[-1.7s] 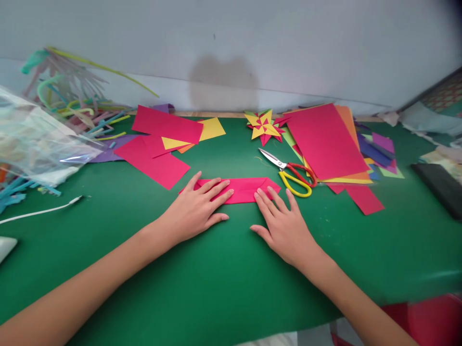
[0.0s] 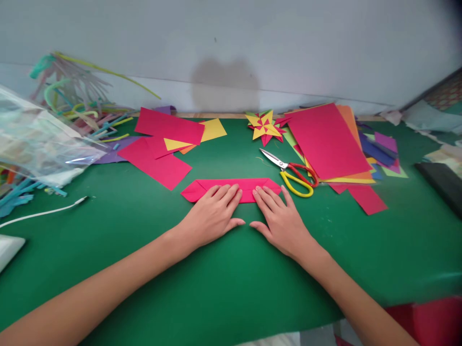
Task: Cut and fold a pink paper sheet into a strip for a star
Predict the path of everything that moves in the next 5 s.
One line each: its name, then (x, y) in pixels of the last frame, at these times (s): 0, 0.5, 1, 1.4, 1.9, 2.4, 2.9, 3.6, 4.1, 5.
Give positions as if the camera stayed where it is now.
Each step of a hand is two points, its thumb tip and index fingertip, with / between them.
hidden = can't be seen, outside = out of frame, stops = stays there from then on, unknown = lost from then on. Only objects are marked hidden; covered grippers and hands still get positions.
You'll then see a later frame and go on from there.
left hand: (244, 221)/(242, 193) (244, 222)/(243, 192) (242, 223)/(246, 192) (242, 223)/(243, 193) (242, 223)/(245, 192) (243, 225)/(244, 192) (224, 220)/(232, 192) (206, 221)/(215, 191) (210, 218)/(219, 190) (225, 222)/(229, 193)
right hand: (250, 221)/(251, 193) (251, 221)/(252, 194) (250, 221)/(252, 194) (233, 228)/(236, 193) (260, 234)/(261, 201) (244, 224)/(246, 191) (239, 224)/(240, 188) (237, 221)/(237, 190) (234, 225)/(237, 191) (233, 225)/(237, 190)

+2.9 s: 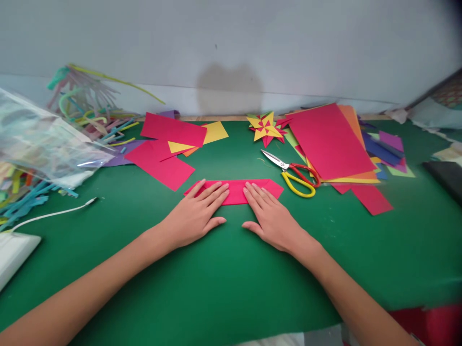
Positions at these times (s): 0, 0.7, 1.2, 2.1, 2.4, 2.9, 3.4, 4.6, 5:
left hand: (227, 220)/(234, 192) (209, 221)/(218, 192) (213, 218)/(221, 190) (227, 222)/(231, 193) (227, 223)/(230, 193) (228, 221)/(232, 194) (235, 225)/(240, 198) (218, 228)/(226, 205) (232, 225)/(242, 202)

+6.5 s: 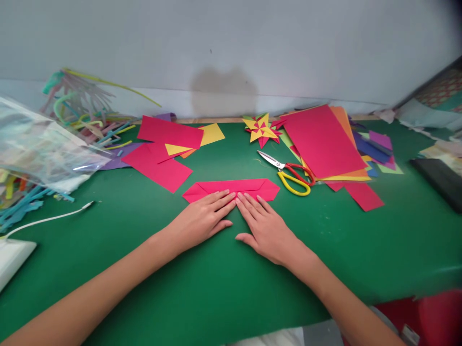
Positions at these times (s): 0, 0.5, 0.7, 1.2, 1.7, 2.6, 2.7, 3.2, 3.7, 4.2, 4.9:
left hand: (231, 224)/(238, 202) (210, 230)/(218, 207) (198, 233)/(207, 209) (216, 222)/(226, 206) (222, 227)/(230, 206) (222, 227)/(230, 206) (222, 227)/(230, 206) (222, 227)/(229, 206) (221, 227)/(229, 207) (220, 226)/(229, 207) (217, 225)/(227, 206)
right hand: (235, 235)/(233, 200) (236, 230)/(234, 199) (236, 230)/(234, 199) (240, 226)/(232, 201) (240, 207)/(232, 203) (238, 200)/(236, 207) (238, 200)/(236, 208) (241, 201)/(240, 208) (256, 199)/(257, 207) (279, 199)/(278, 205) (247, 228)/(236, 199)

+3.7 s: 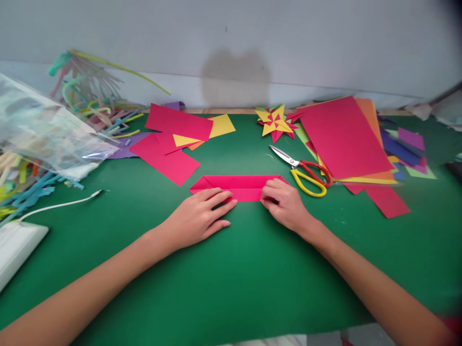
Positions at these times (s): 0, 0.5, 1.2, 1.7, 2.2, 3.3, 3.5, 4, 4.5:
folded pink paper strip: (240, 188) (241, 188) (241, 188) (241, 189) (242, 189) (253, 185) (255, 187) (259, 194) (260, 196)
left hand: (227, 224)/(236, 204) (227, 223)/(237, 204) (224, 222)/(234, 203) (186, 225)/(197, 205) (239, 206)/(237, 187) (255, 184)/(247, 184) (258, 187)/(248, 195) (261, 196)/(248, 202) (260, 200)/(248, 206)
right hand: (266, 197)/(266, 206) (290, 199)/(289, 205) (254, 227)/(245, 197) (256, 223)/(245, 197) (247, 193)/(246, 200) (263, 173)/(259, 172) (266, 172)/(262, 172) (277, 165)/(272, 166) (297, 155)/(289, 157)

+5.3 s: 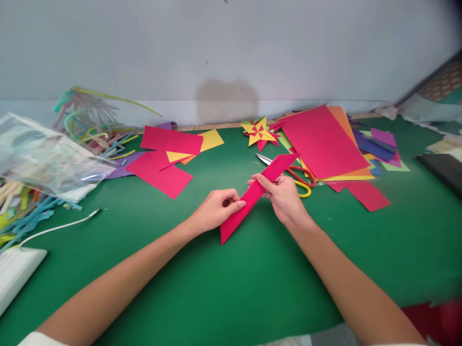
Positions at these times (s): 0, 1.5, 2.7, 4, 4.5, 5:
folded pink paper strip: (255, 192) (235, 192) (206, 176) (232, 197) (229, 205) (232, 214)
left hand: (247, 203)/(237, 211) (237, 183)/(230, 193) (200, 158)/(193, 168) (238, 191)/(243, 177) (214, 168)/(222, 164) (190, 152)/(201, 157)
right hand: (255, 175)/(254, 178) (239, 189)/(243, 173) (237, 194)/(217, 209) (235, 207)/(246, 218) (233, 214)/(247, 222) (235, 222)/(255, 225)

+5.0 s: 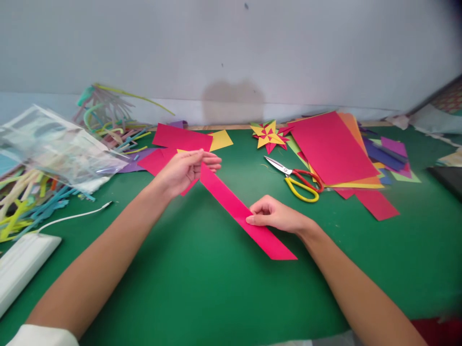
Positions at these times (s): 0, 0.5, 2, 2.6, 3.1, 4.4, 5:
folded pink paper strip: (241, 214) (242, 193) (235, 198) (246, 189) (243, 199) (254, 202) (260, 185)
left hand: (202, 151)/(213, 156) (247, 186)/(254, 187) (237, 176)/(247, 174) (225, 162)/(217, 149) (248, 190)/(233, 155) (254, 210)/(257, 206) (253, 201)/(250, 199)
right hand: (244, 222)/(263, 226) (243, 200)/(250, 212) (238, 209)/(249, 221) (244, 194)/(247, 206) (257, 181)/(253, 187) (257, 181)/(258, 190) (255, 184)/(253, 181)

